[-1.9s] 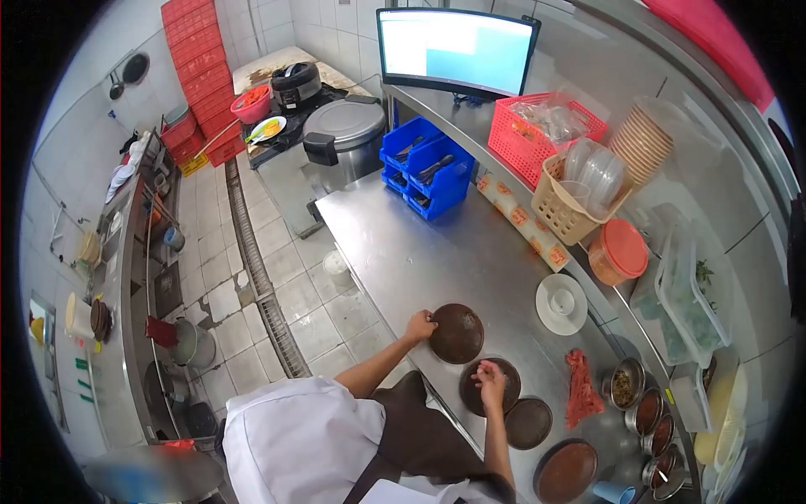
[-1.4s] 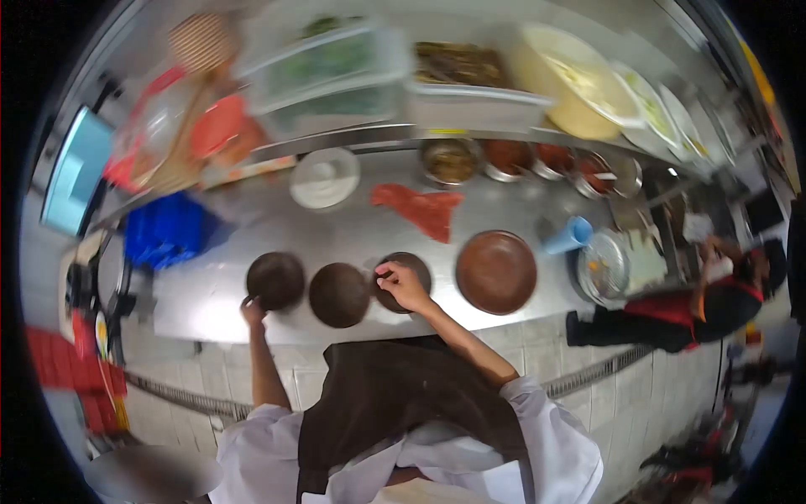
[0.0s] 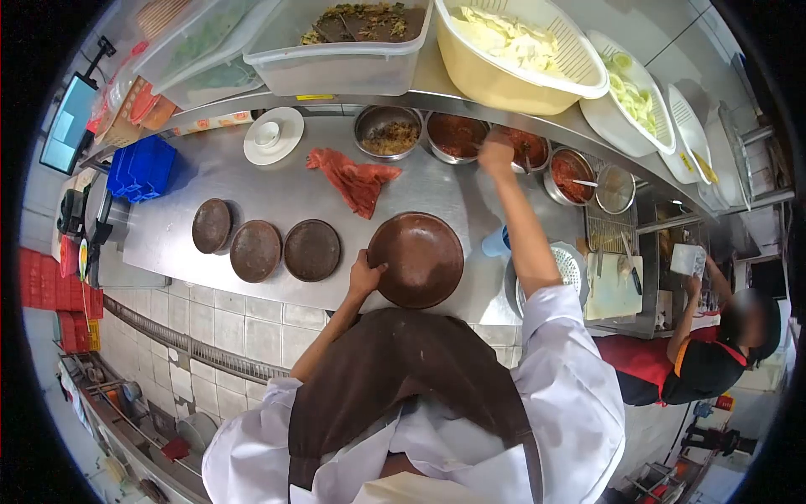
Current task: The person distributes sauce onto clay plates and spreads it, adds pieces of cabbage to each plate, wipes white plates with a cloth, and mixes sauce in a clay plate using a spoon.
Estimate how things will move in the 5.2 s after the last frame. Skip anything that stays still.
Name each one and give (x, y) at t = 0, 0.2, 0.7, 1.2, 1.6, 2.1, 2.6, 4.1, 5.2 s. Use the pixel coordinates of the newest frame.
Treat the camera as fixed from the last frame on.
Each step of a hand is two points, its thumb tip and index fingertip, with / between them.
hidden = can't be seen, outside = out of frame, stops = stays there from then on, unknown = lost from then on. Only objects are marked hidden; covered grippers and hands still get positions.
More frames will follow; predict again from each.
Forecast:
large reddish-brown clay plate: (416, 260) (418, 258) (402, 212) (432, 160) (421, 161) (385, 175) (417, 156) (398, 243) (398, 243)
small dark clay plate: (312, 249) (312, 249) (312, 249) (312, 249) (312, 249) (312, 249) (312, 249) (311, 251) (333, 201)
metal sauce spoon: hidden (464, 146) (461, 153) (468, 154) (477, 145) (463, 147) (448, 161) (453, 153) (477, 141)
left hand: (378, 265)/(370, 251) (382, 264)/(381, 258) (364, 226)/(366, 218) (399, 176)/(402, 166) (386, 180)/(388, 166) (351, 199)/(352, 187) (385, 177)/(380, 162) (301, 268)/(292, 273) (313, 223)/(304, 210)
right hand: (486, 142)/(490, 140) (464, 152)/(468, 149) (473, 156)/(472, 153) (485, 191)/(485, 181) (496, 192)/(496, 180) (476, 157)/(472, 156) (480, 207)/(478, 194) (467, 159)/(469, 155) (491, 147)/(485, 148)

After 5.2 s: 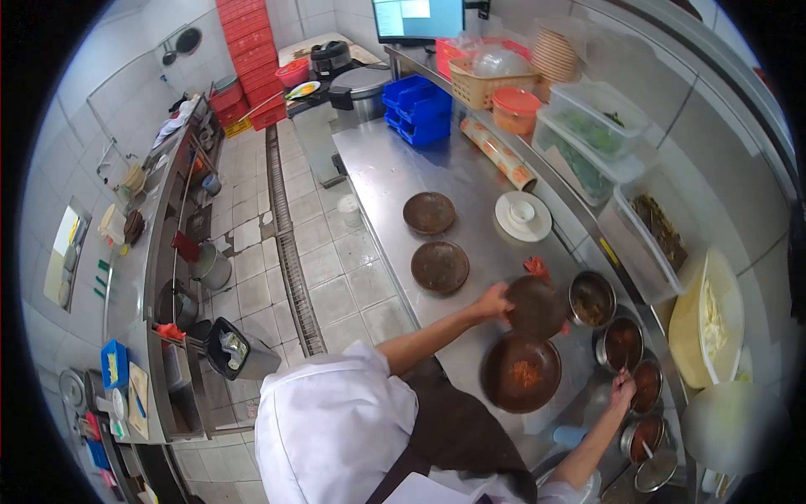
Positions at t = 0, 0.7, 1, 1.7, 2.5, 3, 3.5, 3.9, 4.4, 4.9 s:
small brown clay plate: (440, 267) (440, 267) (440, 267) (440, 267) (440, 267) (440, 267) (440, 267) (443, 265) (442, 255) (461, 268)
small dark clay plate: (534, 307) (623, 335) (624, 336) (601, 310) (600, 305) (504, 289) (471, 318) stops
metal sauce spoon: (625, 360) (650, 370) (654, 370) (634, 368) (632, 338) (620, 357) hidden hidden hidden hidden
left hand: (513, 306)/(514, 292) (614, 327)/(613, 317) (615, 327)/(615, 315) (592, 308)/(591, 298) (588, 305)/(586, 295) (485, 294)/(483, 282) (444, 313)/(436, 306) (429, 276)/(424, 276) (424, 272)/(415, 267) (439, 282)/(430, 276)
right hand: (627, 372)/(624, 370) (631, 383)/(636, 378) (627, 394)/(633, 389) (621, 374)/(624, 371) (613, 370)/(616, 361) (612, 364)/(612, 362) (638, 400)/(639, 408) (639, 401)/(637, 408) (642, 411)/(641, 417) (636, 393)/(634, 403)

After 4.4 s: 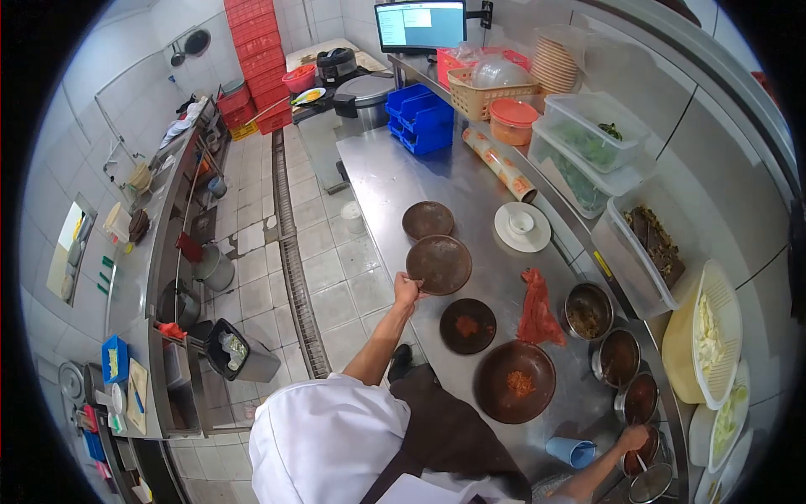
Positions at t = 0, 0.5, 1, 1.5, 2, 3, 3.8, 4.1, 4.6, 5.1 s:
small brown clay plate: (438, 265) (456, 279) (510, 296) (590, 334) (632, 371) (637, 373) (635, 381) (640, 392) (637, 381) (587, 323)
metal sauce spoon: (633, 420) (634, 405) (634, 410) (634, 415) (638, 428) (640, 430) (649, 425) (646, 414) (652, 422) hidden
left hand: (420, 282)/(412, 276) (434, 292)/(425, 285) (480, 302)/(475, 291) (564, 326)/(564, 317) (624, 363)/(627, 354) (632, 364)/(636, 356) (632, 370)/(636, 360) (635, 379)/(638, 371) (633, 365)/(636, 360) (559, 318)/(564, 318)
right hand: (636, 424)/(636, 430) (631, 406)/(629, 416) (628, 422)/(628, 426) (633, 416)/(630, 419) (640, 433)/(637, 433) (636, 436)/(636, 437) (647, 434)/(644, 431) (629, 439)/(634, 434) (644, 433)/(645, 430) (634, 429)/(638, 431)

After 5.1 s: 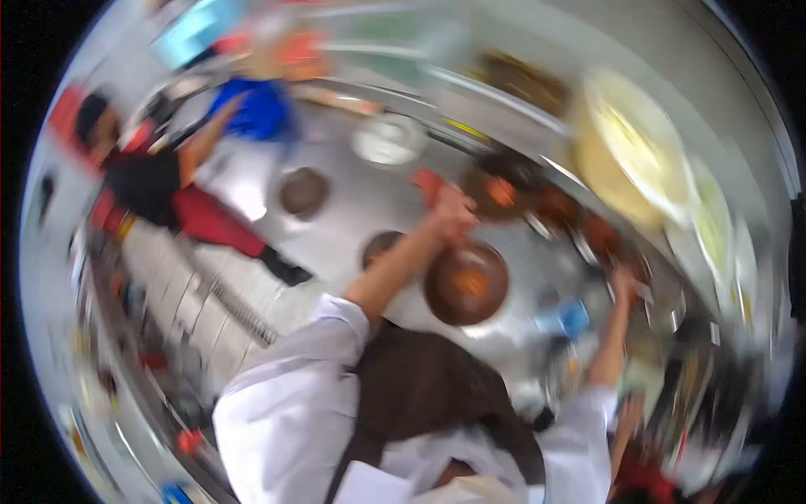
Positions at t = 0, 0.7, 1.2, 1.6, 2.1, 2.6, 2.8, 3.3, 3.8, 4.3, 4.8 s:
small brown clay plate: (304, 192) (304, 192) (310, 187) (294, 172) (462, 180) (523, 194) (538, 202) (516, 189) (505, 184) (529, 199) (504, 187)
small brown clay plate: (496, 190) (330, 231) stops
metal sauce spoon: (548, 236) (548, 236) (548, 236) (548, 236) (547, 215) (571, 219) (555, 214) (568, 224) (562, 218) (545, 213) (545, 228)
left hand: (463, 202)/(470, 199) (315, 246)/(310, 241) (302, 210)/(303, 211) (274, 184)/(273, 178) (434, 177)/(437, 171) (510, 187)/(508, 178) (522, 193)/(521, 182) (500, 184)/(499, 173) (491, 179)/(490, 172) (511, 191)/(510, 179) (483, 193)/(485, 180)
right hand: (613, 264)/(619, 264) (325, 182)/(322, 175) (260, 175)/(261, 171) (526, 237)/(536, 245) (549, 219)/(545, 221) (574, 239)/(571, 238) (562, 258)/(565, 247) (565, 239)/(566, 235) (567, 237)/(566, 234) (553, 255)/(554, 236) (551, 243)/(551, 235)

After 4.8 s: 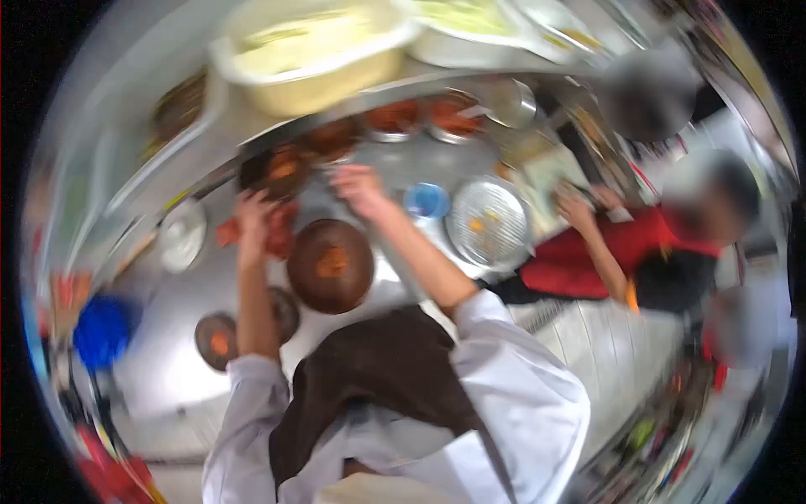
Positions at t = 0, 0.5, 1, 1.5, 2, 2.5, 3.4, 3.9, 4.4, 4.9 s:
small brown clay plate: (276, 173) (265, 179) (231, 264) (238, 263) stops
metal sauce spoon: hidden hidden (396, 129) (367, 148) (336, 171) (303, 197) (215, 345) (195, 330) (209, 357) (213, 354)
left hand: (263, 198)/(258, 185) (254, 209)/(249, 202) (220, 286)/(214, 282) (229, 288)/(225, 283) (222, 365)/(211, 366) (221, 371)/(220, 366) (212, 369)/(209, 358) (213, 367)/(208, 355) (214, 368)/(210, 356) (213, 375)/(210, 359)
right hand: (346, 172)/(341, 166) (354, 174)/(350, 175) (346, 147)/(357, 144) (352, 130)/(361, 122) (354, 118)/(357, 112) (304, 201)/(307, 200) (231, 344)/(228, 337) (210, 321)/(204, 318) (219, 350)/(217, 347) (225, 357)/(225, 353)

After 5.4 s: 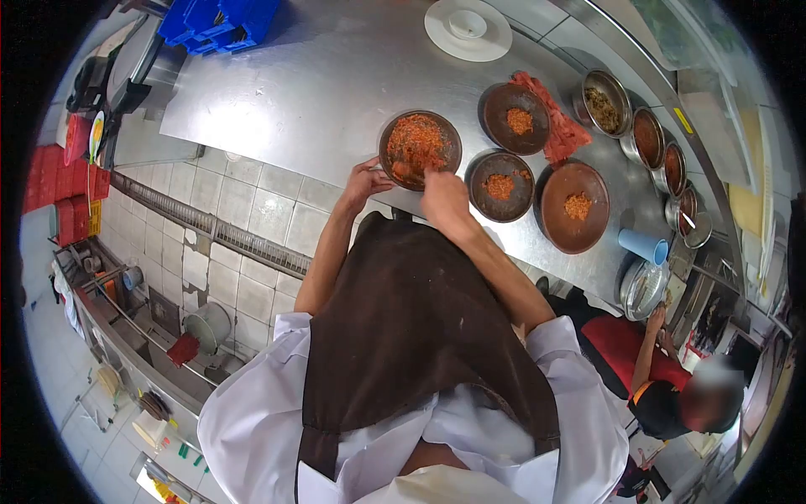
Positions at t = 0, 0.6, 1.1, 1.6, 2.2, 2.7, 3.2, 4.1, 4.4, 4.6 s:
metal sauce spoon: (414, 169) (452, 138) (449, 153) (415, 167) (514, 211) (515, 189) (533, 193) (512, 207) (528, 214) (513, 211)
left hand: (378, 181)/(388, 158) (379, 180)/(386, 155) (380, 179)/(384, 153) (382, 177)/(384, 155) (375, 188)/(383, 175) (445, 201)/(455, 201) (466, 196)/(474, 187) (478, 201)/(474, 175) (480, 198)/(474, 174) (481, 201)/(472, 166)
right hand: (433, 184)/(433, 183) (476, 149)/(474, 142) (472, 166)/(472, 161) (430, 174)/(426, 175) (529, 226)/(527, 223) (521, 209)/(523, 204) (539, 210)/(538, 210) (527, 230)/(522, 222) (536, 237)/(534, 239) (525, 233)/(524, 234)

